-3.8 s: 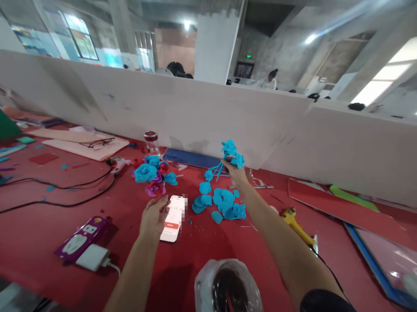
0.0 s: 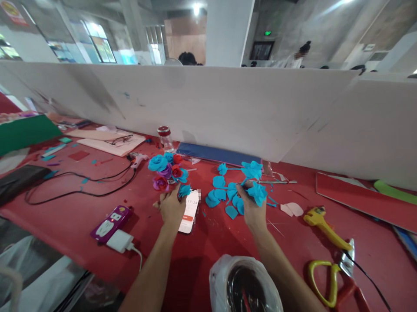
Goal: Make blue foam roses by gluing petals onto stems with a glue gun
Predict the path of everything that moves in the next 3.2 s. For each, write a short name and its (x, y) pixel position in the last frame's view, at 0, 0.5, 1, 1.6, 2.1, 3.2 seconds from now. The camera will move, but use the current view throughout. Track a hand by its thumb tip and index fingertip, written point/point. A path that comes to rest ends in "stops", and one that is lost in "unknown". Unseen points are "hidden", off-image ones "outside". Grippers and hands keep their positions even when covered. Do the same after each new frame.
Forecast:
bunch of blue foam roses: (255, 182) (256, 183) (253, 183) (254, 183) (249, 175) (167, 151)
single blue foam rose: (184, 190) (184, 189) (169, 179) (170, 183) (165, 179) (169, 186)
left hand: (185, 195)/(180, 185) (187, 192)/(183, 182) (172, 178)/(170, 177) (172, 181)/(169, 182) (166, 184)/(161, 183) (167, 192)/(151, 188)
right hand: (239, 185)/(243, 194) (239, 185)/(243, 194) (239, 184)/(241, 193) (239, 185)/(241, 193) (232, 180)/(235, 186) (166, 161)/(169, 163)

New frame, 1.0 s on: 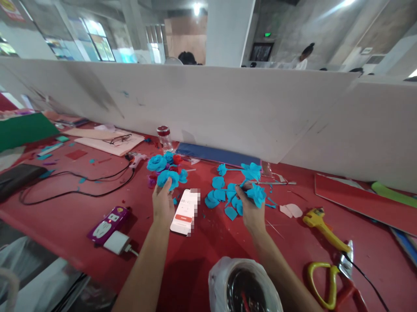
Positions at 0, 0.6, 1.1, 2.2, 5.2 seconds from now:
bunch of blue foam roses: (253, 184) (254, 184) (249, 176) (166, 151) (163, 155)
plastic pack of colored sheets: (215, 155) (215, 155) (215, 155) (215, 155) (227, 161)
left hand: (171, 178)/(169, 177) (171, 182)/(168, 183) (165, 185)/(160, 183) (166, 193)/(150, 189) (237, 158)/(235, 153)
right hand: (238, 185)/(241, 194) (238, 186)/(241, 194) (232, 181)/(234, 187) (165, 161)/(168, 163) (306, 166)/(291, 161)

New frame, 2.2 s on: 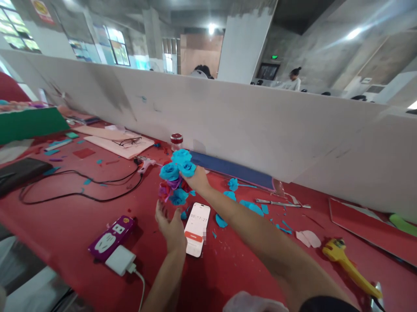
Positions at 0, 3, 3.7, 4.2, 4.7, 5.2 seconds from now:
plastic pack of colored sheets: (228, 169) (242, 177) (245, 181) stops
left hand: (178, 206)/(160, 199) (255, 176)/(253, 170) (254, 179)/(253, 176) (249, 176)/(249, 173) (248, 174)/(250, 172) (255, 169)/(257, 172)
right hand: (180, 172)/(184, 174) (342, 197)/(322, 189) (303, 230)/(290, 225) (289, 233)/(275, 217) (287, 235)/(275, 227) (310, 216)/(302, 215)

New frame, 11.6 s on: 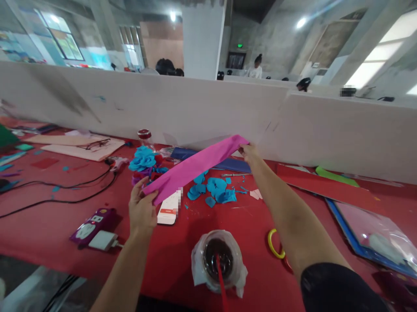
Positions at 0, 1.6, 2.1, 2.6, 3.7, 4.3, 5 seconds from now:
long pink sheet: (194, 168) hidden (207, 177) (208, 177) (205, 182) (206, 199) (206, 202)
bagged drink cup with red straw: (218, 260) (264, 259) (360, 234) (346, 241) stops
smartphone with lit screen: (169, 206) (169, 206) (169, 206) (169, 206) (169, 204) (159, 213) (159, 213)
right hand: (238, 143)/(243, 141) (245, 277)/(256, 243) (334, 231)/(349, 224) unknown

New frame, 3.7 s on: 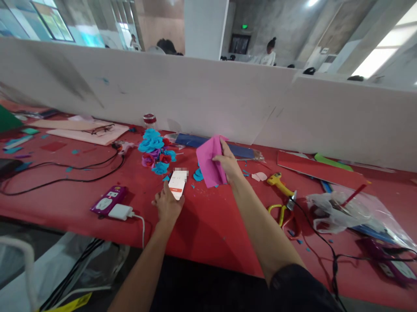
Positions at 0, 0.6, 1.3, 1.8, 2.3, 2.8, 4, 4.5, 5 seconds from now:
long pink sheet: (212, 161) (211, 180) (212, 180) (212, 182) (213, 185) (211, 177) (208, 193) (208, 198) (199, 192)
smartphone with lit screen: (177, 184) (168, 189) stops
left hand: (181, 196)/(167, 182) (189, 206)/(187, 193) (207, 210)/(207, 203) (212, 220)/(209, 210) (212, 217)/(209, 204) (214, 209)/(211, 205) (192, 220)/(192, 210) (193, 230)/(192, 216) (192, 213)/(196, 204)
right hand: (215, 159)/(217, 137) (217, 202)/(222, 186) (211, 224)/(211, 211) (215, 219)/(212, 216) (226, 216)/(224, 209) (213, 233)/(207, 220) (233, 223)/(232, 226) (232, 225)/(231, 212) (204, 237)/(195, 214)

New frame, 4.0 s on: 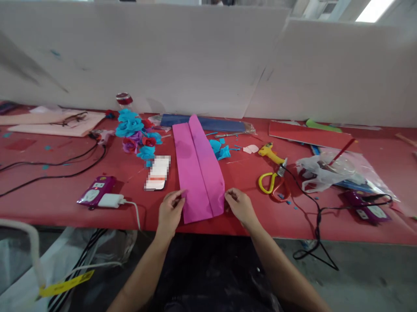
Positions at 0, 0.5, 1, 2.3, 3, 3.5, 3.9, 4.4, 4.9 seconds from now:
long pink sheet: (199, 171) (199, 176) (189, 171) (190, 175) (189, 176) (192, 175) (191, 179) stops
yellow and red handled scissors: (274, 181) (274, 181) (274, 181) hidden hidden (351, 239) (268, 296) (277, 287) (253, 294)
left hand: (185, 198)/(184, 190) (187, 207)/(185, 194) (184, 192)/(188, 183) (192, 225)/(197, 219) (190, 226)/(196, 220) (192, 225)/(194, 217) (186, 224)/(190, 217) (193, 225)/(197, 220) (191, 217)/(194, 217)
right hand: (226, 195)/(225, 199) (225, 198)/(224, 186) (199, 212)/(188, 192) unknown

